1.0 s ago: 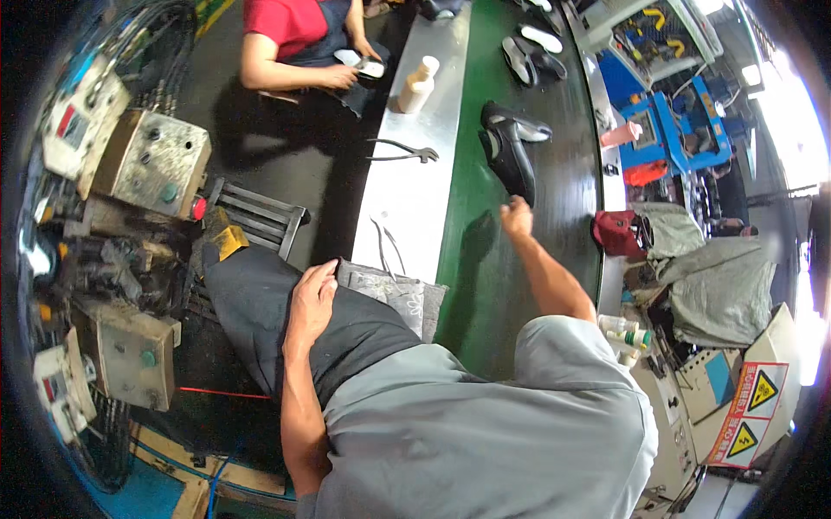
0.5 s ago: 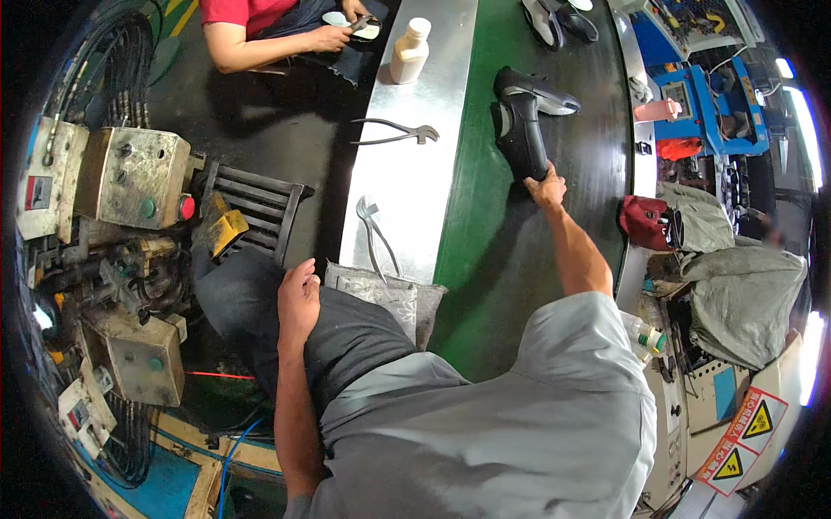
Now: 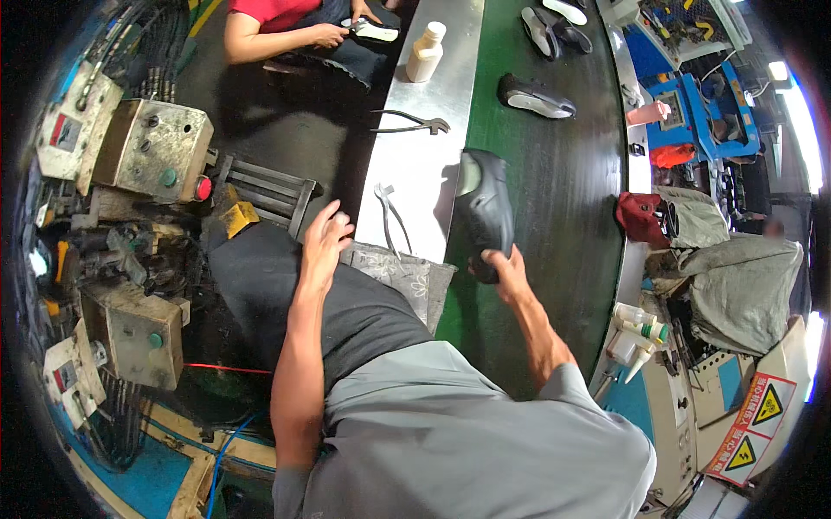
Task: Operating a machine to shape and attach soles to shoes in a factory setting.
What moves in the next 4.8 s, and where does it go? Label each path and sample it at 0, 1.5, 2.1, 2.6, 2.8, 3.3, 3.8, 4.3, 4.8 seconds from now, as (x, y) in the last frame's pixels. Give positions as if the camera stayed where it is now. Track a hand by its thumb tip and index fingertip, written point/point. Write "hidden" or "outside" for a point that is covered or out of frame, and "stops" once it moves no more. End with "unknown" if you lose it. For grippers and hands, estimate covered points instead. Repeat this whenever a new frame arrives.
black shoe with white insole: (486, 211) (261, 327) (257, 307) (246, 298) (224, 266) (54, 274) (68, 282) (57, 284) (34, 270)
black shoe with white insole: (39, 263) (39, 263) (39, 263) (39, 263) (39, 263) (67, 400) (202, 470) (198, 436) (170, 394)
left hand: (341, 216)/(339, 204) (207, 309)/(196, 285) (220, 280)/(215, 269) (184, 286)/(187, 277) (88, 306)/(94, 291) (107, 388)/(107, 346) (220, 466)/(217, 414) (220, 433)/(227, 394) (196, 400)/(209, 369)
right hand: (486, 257)/(487, 242) (230, 273)/(220, 266) (328, 345)/(277, 337) (317, 330)/(281, 317) (290, 312)/(254, 291) (114, 299)/(80, 296) (122, 309)/(90, 302) (108, 297)/(78, 296) (61, 283)/(45, 279)

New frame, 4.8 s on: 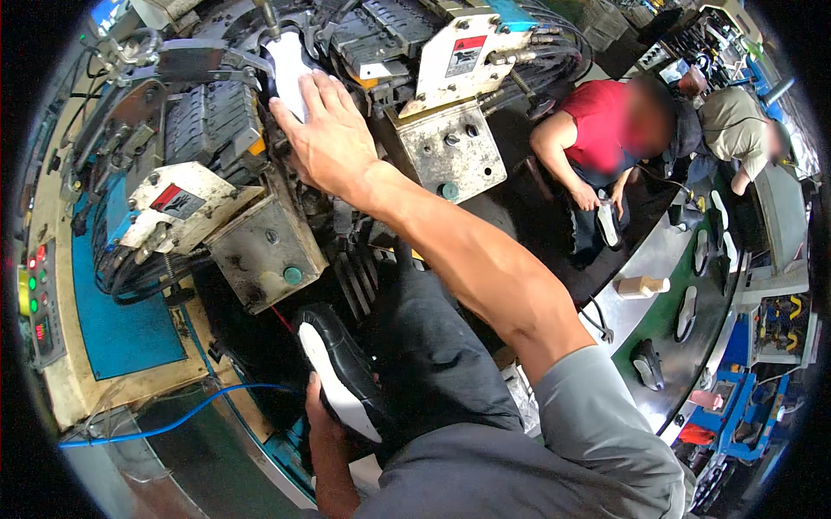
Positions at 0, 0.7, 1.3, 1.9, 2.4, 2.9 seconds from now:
black shoe with white insole: (292, 78) hidden hidden (301, 102) stops
black shoe with white insole: (341, 376) (339, 352) (384, 372) (205, 441) hidden hidden
left hand: (308, 368)/(339, 353) (308, 344)/(337, 322) (382, 397)/(352, 352) (230, 435)/(205, 432) (440, 344)/(441, 327) (490, 369)/(500, 358)
right hand: (296, 133)/(278, 98) (388, 328)/(379, 302) (408, 375)/(400, 339) (407, 402)/(400, 387) (537, 358)/(533, 350) (561, 433)/(575, 434)

